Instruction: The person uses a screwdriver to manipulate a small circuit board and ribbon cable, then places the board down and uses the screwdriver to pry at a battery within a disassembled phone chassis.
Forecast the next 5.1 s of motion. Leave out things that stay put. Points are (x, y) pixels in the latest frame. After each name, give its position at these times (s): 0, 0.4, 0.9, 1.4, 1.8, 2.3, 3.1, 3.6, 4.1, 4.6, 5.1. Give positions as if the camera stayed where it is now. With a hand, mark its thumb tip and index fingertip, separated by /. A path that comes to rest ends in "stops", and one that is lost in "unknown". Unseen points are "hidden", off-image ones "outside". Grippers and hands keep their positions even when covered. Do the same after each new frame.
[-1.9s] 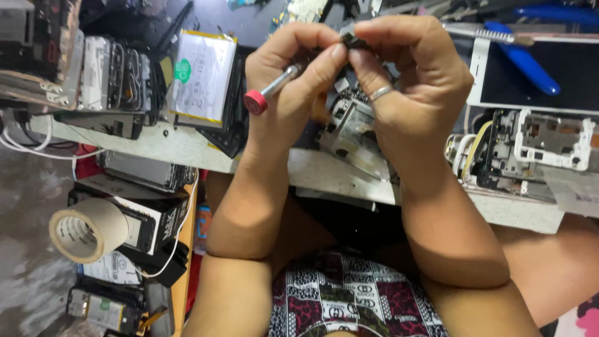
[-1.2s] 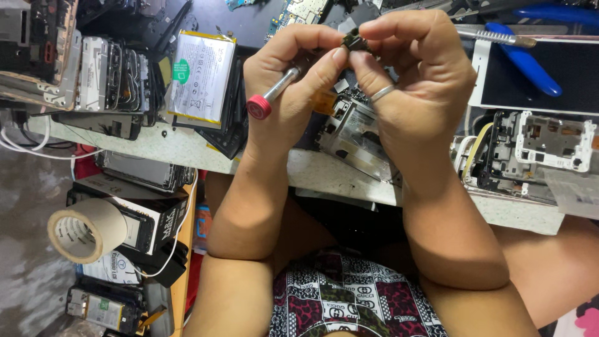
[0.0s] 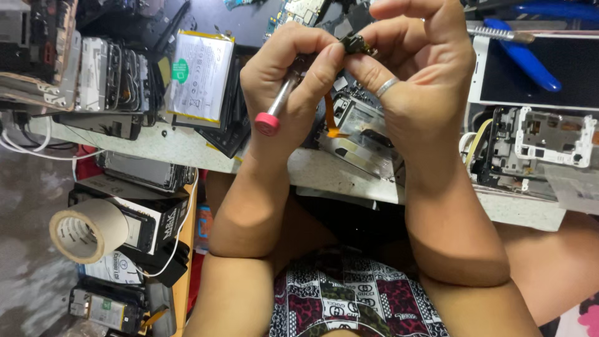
red-capped metal screwdriver: (280, 99) (302, 110) (268, 89) (263, 92) (257, 89) (262, 83) (294, 102) (305, 111) (308, 109) (309, 114) (312, 116)
small green circuit board: (356, 45) (354, 47) (364, 39) (381, 10) (391, 16) (404, 10) outside outside outside (380, 2) (382, 6)
black plastic speaker cover: hidden hidden (334, 24) (314, 11) (333, 9) (350, 27) (365, 14) (378, 12) (377, 11) (375, 15) (378, 17)
orange ribbon cable: (330, 115) (335, 114) (320, 84) (363, 54) (368, 64) (367, 74) (389, 67) (356, 65) (356, 67) (356, 76) (357, 80)
left hand: (338, 50)/(333, 58) (341, 50)/(332, 52) (323, 35)/(325, 41) (313, 31)/(313, 11) (308, 31)/(301, 14) (313, 33)/(310, 16) (339, 44)/(327, 16) (340, 55)/(336, 31) (343, 51)/(337, 27) (342, 47)/(339, 26) (347, 47)/(342, 26)
right hand: (343, 55)/(383, 8) (348, 58)/(397, 21) (351, 55)/outside (384, 24)/(401, 2) (377, 26)/outside (389, 20)/outside (400, 17)/outside (389, 19)/outside (392, 16)/outside (392, 8)/outside (384, 16)/outside

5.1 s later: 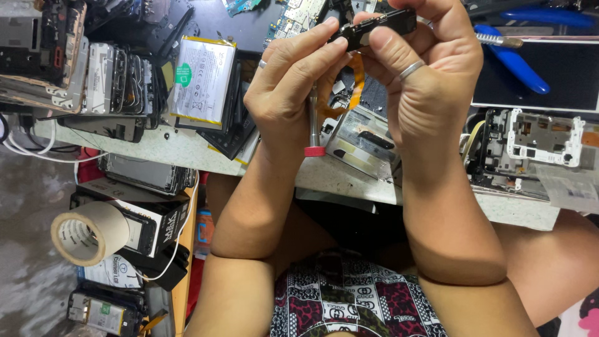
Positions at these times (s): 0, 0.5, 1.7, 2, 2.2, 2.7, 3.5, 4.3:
red-capped metal screwdriver: (314, 122) (286, 100) (288, 94) (290, 98) (294, 102) (297, 105) (275, 91) (283, 98)
small green circuit board: (379, 20) (377, 20) (374, 22) (375, 23) (376, 23) (377, 23) (374, 29) (370, 37)
black plastic speaker cover: (376, 30) (376, 29) (373, 33) (373, 33) (374, 33) (375, 33) (370, 37) (369, 45)
orange ribbon cable: (357, 88) (360, 82) (358, 83) (358, 87) (362, 87) (361, 91) (353, 92) (337, 84)
left hand: (347, 57)/(342, 38) (340, 50)/(328, 27) (345, 61)/(334, 36) (346, 61)/(335, 35) (349, 59)/(337, 34) (350, 57)/(337, 34) (335, 56)/(319, 27) (333, 53)/(326, 42)
right hand: (382, 29)/(397, 6) (384, 26)/outside (382, 27)/outside (392, 27)/outside (405, 22)/outside (390, 27)/(402, 2) (371, 41)/(397, 8) (361, 47)/(385, 20)

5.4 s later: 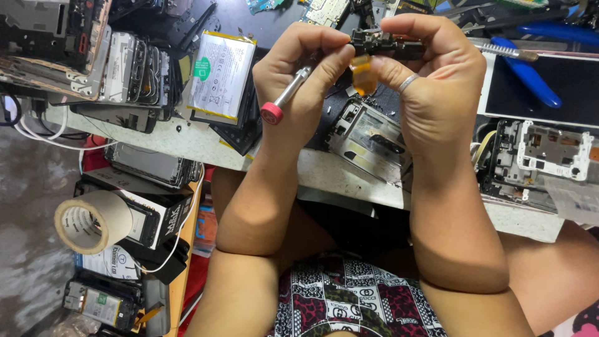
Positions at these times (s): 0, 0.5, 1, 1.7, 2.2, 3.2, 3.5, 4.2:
red-capped metal screwdriver: (291, 90) (288, 87) (260, 80) (274, 70) (282, 69) (289, 75) (286, 73) (296, 81)
small green circuit board: (387, 42) (389, 45) (393, 44) (389, 36) (388, 30) (383, 42) stops
black plastic speaker cover: (387, 50) (385, 41) (353, 23) (357, 8) (386, 41) (383, 49) stops
orange ribbon cable: (363, 77) (358, 80) (361, 59) (358, 66) (363, 79) (358, 93) stops
left hand: (348, 51)/(342, 49) (341, 49)/(333, 45) (312, 30)/(313, 14) (335, 36)/(326, 12) (344, 44)/(346, 24) (354, 49)/(349, 35) (353, 50)/(350, 32) (358, 50)/(355, 36)
right hand: (368, 58)/(388, 28) (375, 61)/(398, 25) (387, 48)/(396, 21) (385, 43)/(398, 12) (389, 48)/(404, 16) (378, 57)/(384, 26) (379, 56)/(389, 26) (379, 55)/(391, 30)

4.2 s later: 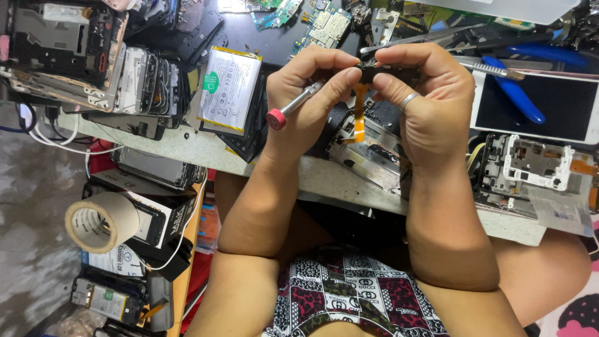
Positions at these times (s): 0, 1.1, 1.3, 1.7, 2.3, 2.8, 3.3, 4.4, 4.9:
red-capped metal screwdriver: (298, 101) (294, 107) (295, 106) (299, 105) (305, 110) (308, 114) (312, 117) (306, 124) (310, 122)
left hand: (356, 74)/(353, 62) (352, 74)/(350, 64) (352, 72)/(349, 61) (356, 73)/(355, 58) (353, 72)/(351, 62) (358, 77)/(359, 55) (367, 83)/(360, 51) (366, 85)/(359, 53) (367, 84)/(359, 56)
right hand: (375, 78)/(387, 56) (373, 83)/(403, 42) (375, 75)/(401, 43) (377, 72)/(393, 50) (376, 85)/(397, 56) (374, 78)/(387, 65) (370, 83)/(388, 54) (374, 89)/(387, 63) (371, 86)/(388, 65)

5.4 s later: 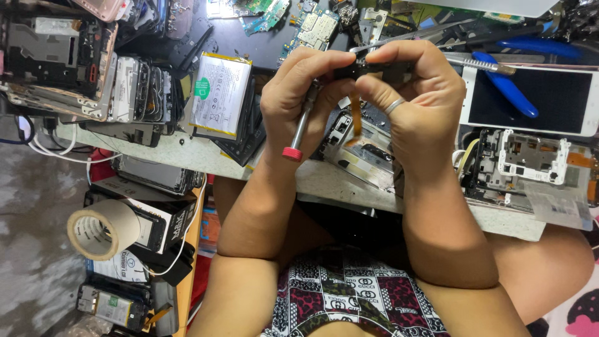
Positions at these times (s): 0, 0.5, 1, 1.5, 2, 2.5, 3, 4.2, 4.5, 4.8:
red-capped metal screwdriver: (302, 124) (299, 117) (291, 113) (303, 121) (257, 109) (264, 116) (309, 116) (305, 108) (285, 65) (276, 40)
small green circuit board: (376, 66) (379, 73) (377, 67) (371, 64) (369, 58) (370, 55) (372, 57) hidden hidden hidden
black plastic speaker cover: (373, 72) (375, 77) (373, 72) (364, 69) (318, 31) (316, 58) hidden hidden hidden hidden
left hand: (356, 82)/(346, 56) (356, 89)/(348, 72) (349, 82)/(343, 64) (348, 74)/(340, 48) (299, 54)/(294, 47) (292, 62)/(295, 54) (336, 64)/(337, 61) (304, 47)/(280, 31) (281, 23)/(253, 33) (258, 11)/(242, 35)
right hand: (359, 82)/(377, 65) (363, 81)/(389, 70) (357, 79)/(384, 64) (357, 85)/(375, 50) (369, 73)/(379, 43) (380, 62)/(381, 41) (383, 63)/(387, 45) (440, 44)/(439, 38) (494, 46)/(443, 64) (518, 48)/(449, 83)

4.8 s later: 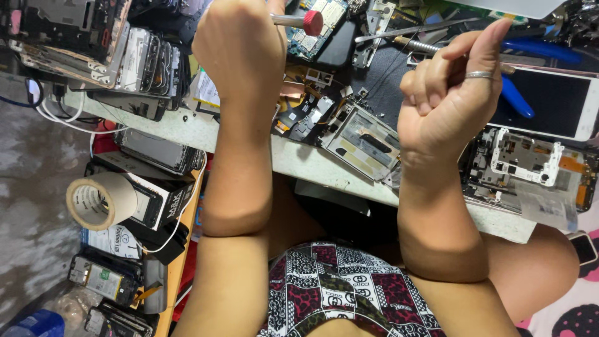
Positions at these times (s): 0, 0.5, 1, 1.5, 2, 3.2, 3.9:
red-capped metal screwdriver: (290, 21) (314, 144) (317, 159) (284, 150) (333, 171) (319, 192) (336, 195)
disassembled metal phone chassis: (368, 145) (368, 145) (368, 145) (368, 145) (368, 145) (373, 149) (398, 108)
left hand: outside/(258, 13) (316, 108)/(302, 113) (305, 126)/(295, 137) (284, 112)/(275, 117) (322, 125)/(313, 116) (327, 174)/(334, 106) (372, 183)/(337, 130)
right hand: (517, 36)/(451, 70) (515, 44)/(456, 74) (505, 108)/(466, 115) (377, 208)/(392, 185) (364, 180)/(375, 151) (370, 184)/(380, 157) (419, 142)/(405, 118)

